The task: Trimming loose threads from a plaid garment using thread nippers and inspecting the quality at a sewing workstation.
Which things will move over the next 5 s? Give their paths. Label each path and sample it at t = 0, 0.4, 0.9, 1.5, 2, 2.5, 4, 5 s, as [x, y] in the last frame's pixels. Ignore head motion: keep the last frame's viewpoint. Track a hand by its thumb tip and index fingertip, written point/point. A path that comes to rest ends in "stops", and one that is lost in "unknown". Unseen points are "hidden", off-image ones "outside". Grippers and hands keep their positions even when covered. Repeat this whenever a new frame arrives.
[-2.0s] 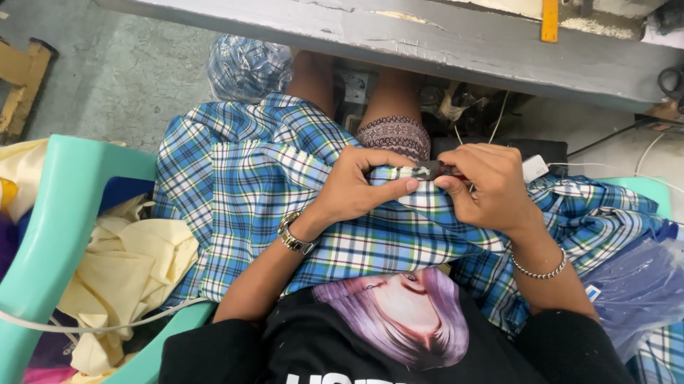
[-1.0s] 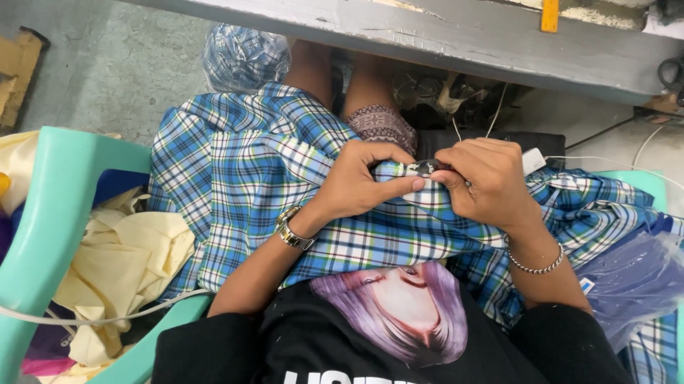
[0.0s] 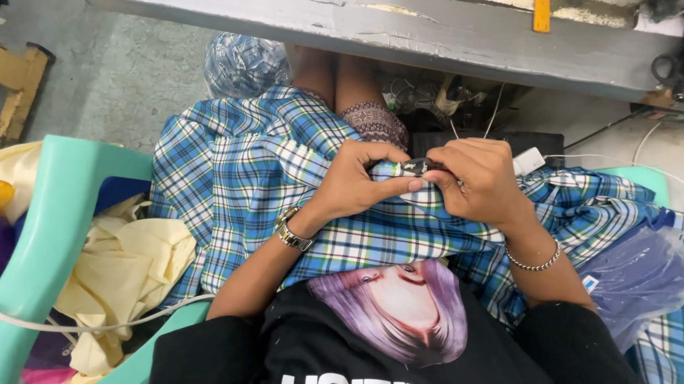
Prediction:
blue plaid garment: [269, 194] [280, 197] [272, 200] [274, 200] [272, 201] [333, 207] [355, 213] [350, 211]
red-handled thread nippers: [430, 166] [437, 169] [435, 168] [434, 165] [426, 165] [559, 83] [525, 133] [522, 131]
left hand: [422, 183]/[420, 169] [430, 183]/[424, 166] [428, 184]/[420, 169] [416, 177]/[415, 167] [412, 178]/[413, 168] [546, 104]/[541, 96] [513, 153]/[518, 133] [508, 145]/[507, 131]
right hand: [422, 176]/[426, 163] [432, 179]/[435, 162] [425, 176]/[430, 157] [425, 176]/[431, 162] [421, 177]/[420, 158] [556, 104]/[558, 69] [516, 144]/[517, 126] [512, 140]/[514, 127]

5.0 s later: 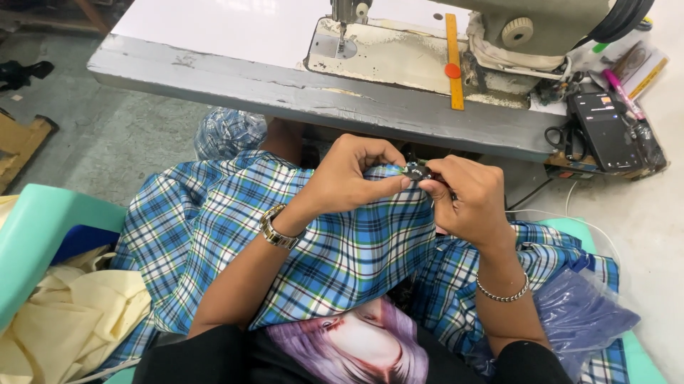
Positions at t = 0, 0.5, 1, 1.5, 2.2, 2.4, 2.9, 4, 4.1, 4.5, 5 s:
left hand: [411, 181]/[411, 170] [413, 182]/[412, 173] [409, 182]/[406, 171] [408, 186]/[406, 172] [406, 187]/[410, 174] [405, 187]/[409, 174] [406, 186]/[410, 173] [398, 184]/[403, 173] stops

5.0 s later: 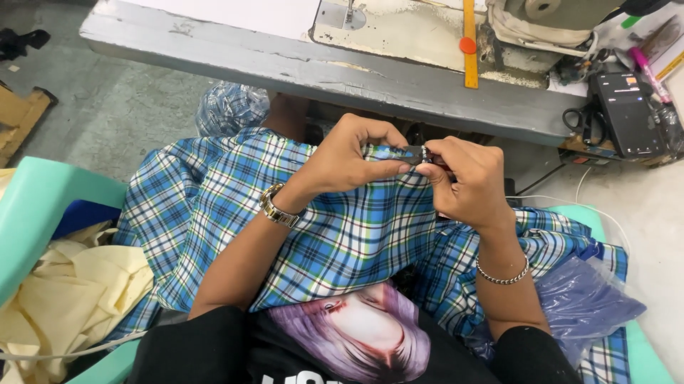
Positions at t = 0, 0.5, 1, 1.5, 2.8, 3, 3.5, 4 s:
left hand: [411, 166]/[413, 157] [408, 165]/[406, 150] [403, 160]/[407, 149] [395, 166]/[408, 162] [411, 163]/[421, 152] stops

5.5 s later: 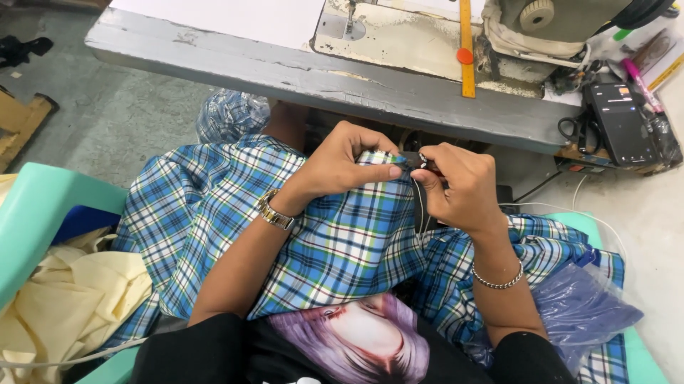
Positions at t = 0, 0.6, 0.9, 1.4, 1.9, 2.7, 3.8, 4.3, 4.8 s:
red-handled thread nippers: [424, 162] [423, 165] [421, 162] [418, 162] [414, 161] [414, 160] [407, 162] stops
left hand: [404, 172]/[404, 167] [404, 173]/[406, 166] [405, 174]/[402, 162] [404, 172]/[401, 161] [403, 169]/[397, 161] [392, 170]/[381, 166] [396, 173]/[390, 164] stops
right hand: [411, 167]/[418, 157] [412, 168]/[417, 161] [409, 169]/[416, 159] [407, 165]/[414, 160] [404, 166]/[408, 161] [406, 162]/[412, 164] [399, 162]/[405, 161] stops

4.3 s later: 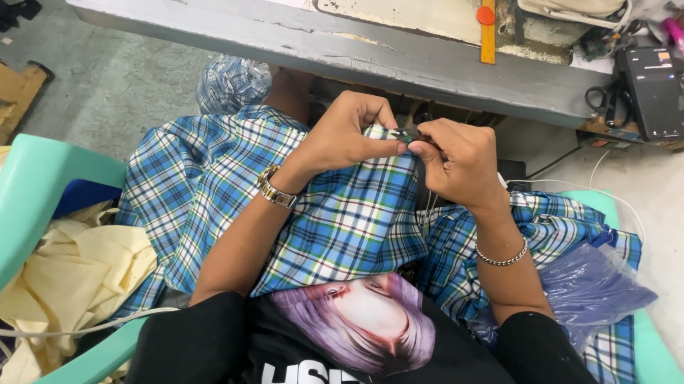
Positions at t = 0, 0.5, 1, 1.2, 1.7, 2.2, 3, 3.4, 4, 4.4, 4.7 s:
blue plaid garment: [283, 202] [284, 201] [283, 200] [282, 201] [282, 201] [282, 202] [263, 211] [286, 196] [294, 192] [288, 197] [288, 199]
red-handled thread nippers: [418, 137] [417, 136] [417, 136] [417, 137] [416, 138] [417, 140] [435, 152] [474, 139] [495, 126] [482, 129] [478, 131]
left hand: [409, 148]/[399, 137] [410, 148]/[402, 137] [412, 146]/[402, 138] [412, 147]/[402, 138] [412, 149]/[402, 143] [413, 152]/[403, 146] [400, 155]/[382, 150] [391, 138]/[393, 127] [416, 115]/[415, 121] [397, 136]/[418, 140] [389, 139]/[418, 141]
right hand: [411, 137]/[416, 137] [411, 142]/[417, 137] [409, 139]/[414, 138] [409, 140]/[415, 139] [405, 141]/[412, 138] [403, 145]/[413, 140] [412, 153]/[427, 153] [466, 123]/[462, 135] [478, 107]/[477, 113] [452, 125]/[468, 96] [461, 136]/[466, 122]

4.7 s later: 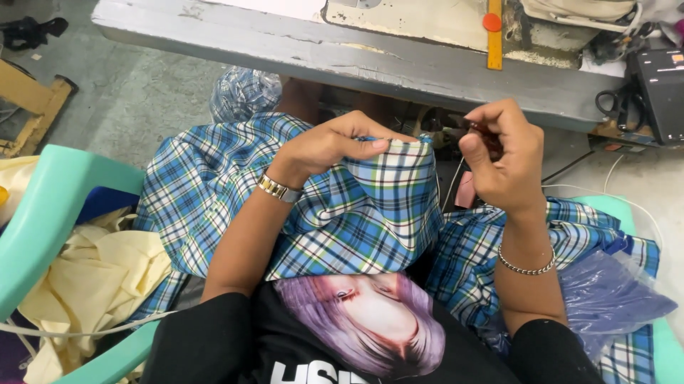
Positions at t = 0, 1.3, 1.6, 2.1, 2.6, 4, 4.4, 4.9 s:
blue plaid garment: [294, 201] [287, 203] [288, 203] [287, 203] [285, 203] stops
red-handled thread nippers: [481, 132] [442, 148] [442, 147] [439, 148] [439, 145] [435, 145] stops
left hand: [391, 142]/[420, 143] [397, 157]/[419, 149] [399, 159]/[418, 153] [404, 158]/[420, 154] [404, 156]/[416, 152] [412, 152]/[405, 155] [409, 152]/[407, 150] [412, 157]/[412, 150]
right hand: [463, 138]/[469, 124] [421, 150]/[438, 140] [424, 148]/[439, 143] [417, 150]/[436, 143] stops

